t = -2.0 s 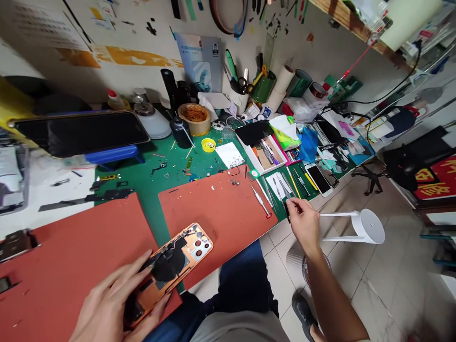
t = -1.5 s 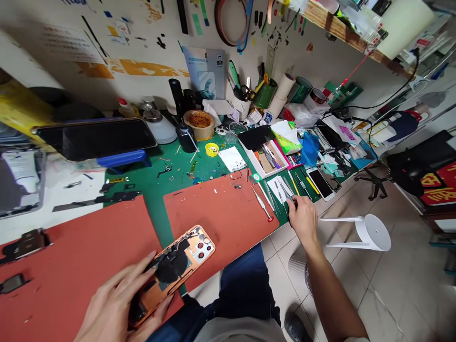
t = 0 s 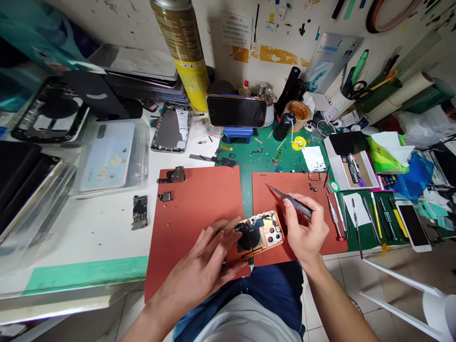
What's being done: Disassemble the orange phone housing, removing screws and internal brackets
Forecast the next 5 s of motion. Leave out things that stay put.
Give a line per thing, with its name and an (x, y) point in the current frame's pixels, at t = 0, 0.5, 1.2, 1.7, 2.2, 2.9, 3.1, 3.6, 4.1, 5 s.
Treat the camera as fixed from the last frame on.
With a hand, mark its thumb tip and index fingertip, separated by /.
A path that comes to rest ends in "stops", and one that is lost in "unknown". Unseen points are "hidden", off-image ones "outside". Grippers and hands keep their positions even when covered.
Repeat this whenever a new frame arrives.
orange phone housing: (253, 237) (246, 240) (244, 241) (244, 241) (244, 241) (244, 241) (244, 240) (244, 241) (244, 241) (255, 235)
dark grey precision screwdriver: (293, 202) (295, 244) (277, 244) (273, 244) (272, 243) (274, 246) (274, 246) (274, 246) (275, 246) (312, 244)
left hand: (242, 261)/(242, 233) (223, 256)/(229, 253) (227, 252)/(233, 243) (226, 250)/(236, 250) (223, 250)/(233, 251) (226, 252)/(236, 253) (227, 252)/(235, 253) (226, 252)/(236, 252) (226, 252)/(234, 252) (250, 256)/(263, 227)
right hand: (286, 205)/(295, 197) (301, 234)/(309, 234) (282, 239)/(292, 239) (276, 240)/(287, 238) (275, 240)/(286, 240) (276, 242)/(287, 240) (276, 243)/(287, 240) (276, 243)/(287, 240) (275, 244)/(287, 241) (311, 243)/(320, 244)

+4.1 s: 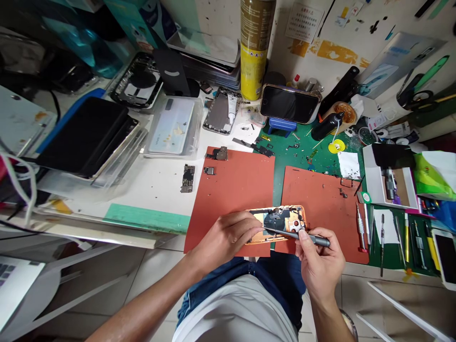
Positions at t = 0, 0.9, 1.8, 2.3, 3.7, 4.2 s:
orange phone housing: (274, 223) (281, 222) (286, 221) stops
dark grey precision screwdriver: (299, 237) (335, 244) (330, 242) (332, 240) (323, 239) (319, 240)
left hand: (257, 229)/(263, 231) (273, 239)/(292, 216) (278, 239)/(301, 211) (282, 237)/(302, 210) (279, 235)/(296, 213) (277, 235)/(301, 210)
right hand: (300, 234)/(310, 235) (336, 242)/(344, 246) (324, 239)/(341, 247) (326, 236)/(342, 242) (311, 235)/(332, 239) (315, 242)/(323, 242)

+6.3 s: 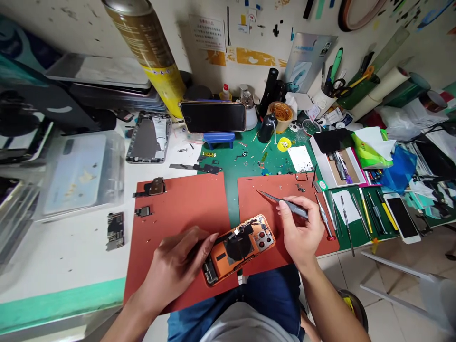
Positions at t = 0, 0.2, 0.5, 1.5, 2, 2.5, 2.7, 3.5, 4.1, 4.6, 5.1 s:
dark grey precision screwdriver: (286, 204) (283, 203) (283, 210) (269, 244) (269, 245) (269, 245) (269, 245) (269, 246) (272, 246) (300, 239) (292, 250)
left hand: (210, 237)/(211, 243) (211, 237)/(212, 243) (212, 239)/(214, 241) (218, 249)/(229, 251) (214, 254)/(227, 253) (217, 253)/(228, 253) (217, 253)/(228, 254) (216, 251)/(229, 251) (222, 255)/(225, 246) (238, 269)/(248, 239) (236, 266)/(250, 245)
right hand: (283, 206)/(291, 200) (279, 206)/(287, 199) (284, 213)/(293, 210) (270, 242)/(281, 238) (270, 243)/(280, 240) (270, 245)/(280, 242) (270, 244)/(280, 241) (269, 245)/(280, 242) (274, 243)/(284, 241) (301, 240)/(310, 239) (285, 251)/(301, 252)

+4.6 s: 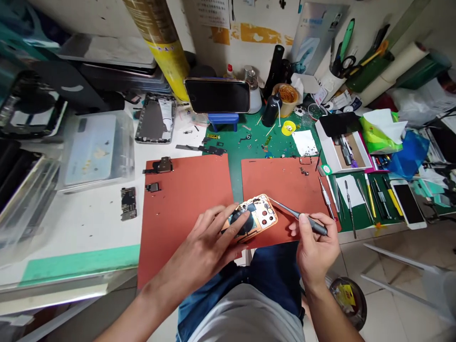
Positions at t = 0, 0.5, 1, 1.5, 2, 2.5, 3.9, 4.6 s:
dark grey precision screwdriver: (301, 218) (292, 227) (290, 227) (289, 226) (288, 226) (281, 229) stops
right hand: (301, 217)/(311, 218) (286, 228)/(302, 227) (283, 226)/(297, 227) (282, 225)/(295, 227) (281, 224)/(294, 227) (275, 227)/(280, 233) (278, 228)/(284, 227) (279, 230)/(287, 230)

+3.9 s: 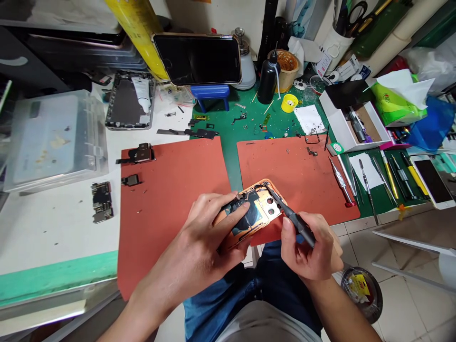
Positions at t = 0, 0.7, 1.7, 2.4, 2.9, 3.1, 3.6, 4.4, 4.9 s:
orange phone housing: (249, 214) (248, 216) (246, 221) (245, 221) (237, 229) stops
dark grey precision screwdriver: (292, 217) (294, 217) (306, 149) (295, 152) (299, 198) (282, 213) (271, 216) stops
left hand: (241, 235)/(253, 208) (243, 233)/(254, 207) (246, 237)/(251, 210) (245, 238)/(250, 208) (220, 230)/(224, 220) (219, 227)/(225, 222) (221, 228)/(228, 227) (220, 227)/(226, 232) (220, 227)/(226, 231)
right hand: (287, 218)/(296, 215) (288, 220)/(300, 217) (303, 144)/(317, 136) (292, 148)/(302, 143) (307, 190)/(315, 181) (298, 207)/(305, 194) (281, 215)/(288, 200) stops

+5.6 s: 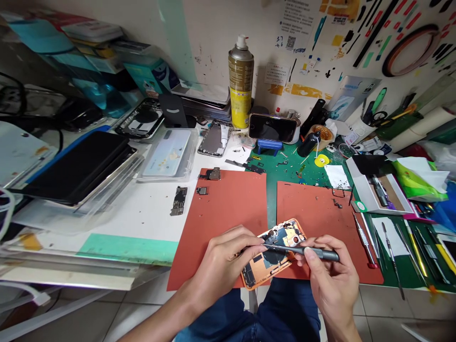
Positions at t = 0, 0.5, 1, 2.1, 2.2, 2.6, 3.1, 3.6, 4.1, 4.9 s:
dark grey precision screwdriver: (301, 251) (376, 243) (335, 226) (319, 217) (315, 214) stops
left hand: (262, 246)/(266, 250) (272, 284)/(269, 241) (261, 269)/(269, 245) (260, 267)/(266, 247) (260, 268)/(267, 250) (259, 274)/(266, 256) (260, 272)/(266, 256) (261, 273)/(267, 257) (257, 270)/(267, 256) (255, 269)/(268, 255)
right hand: (307, 254)/(316, 243) (360, 241)/(393, 231) (332, 231)/(342, 216) (319, 225)/(312, 210) (311, 219)/(308, 207) (306, 209)/(311, 207) (307, 212)/(311, 213) (308, 212)/(310, 212) stops

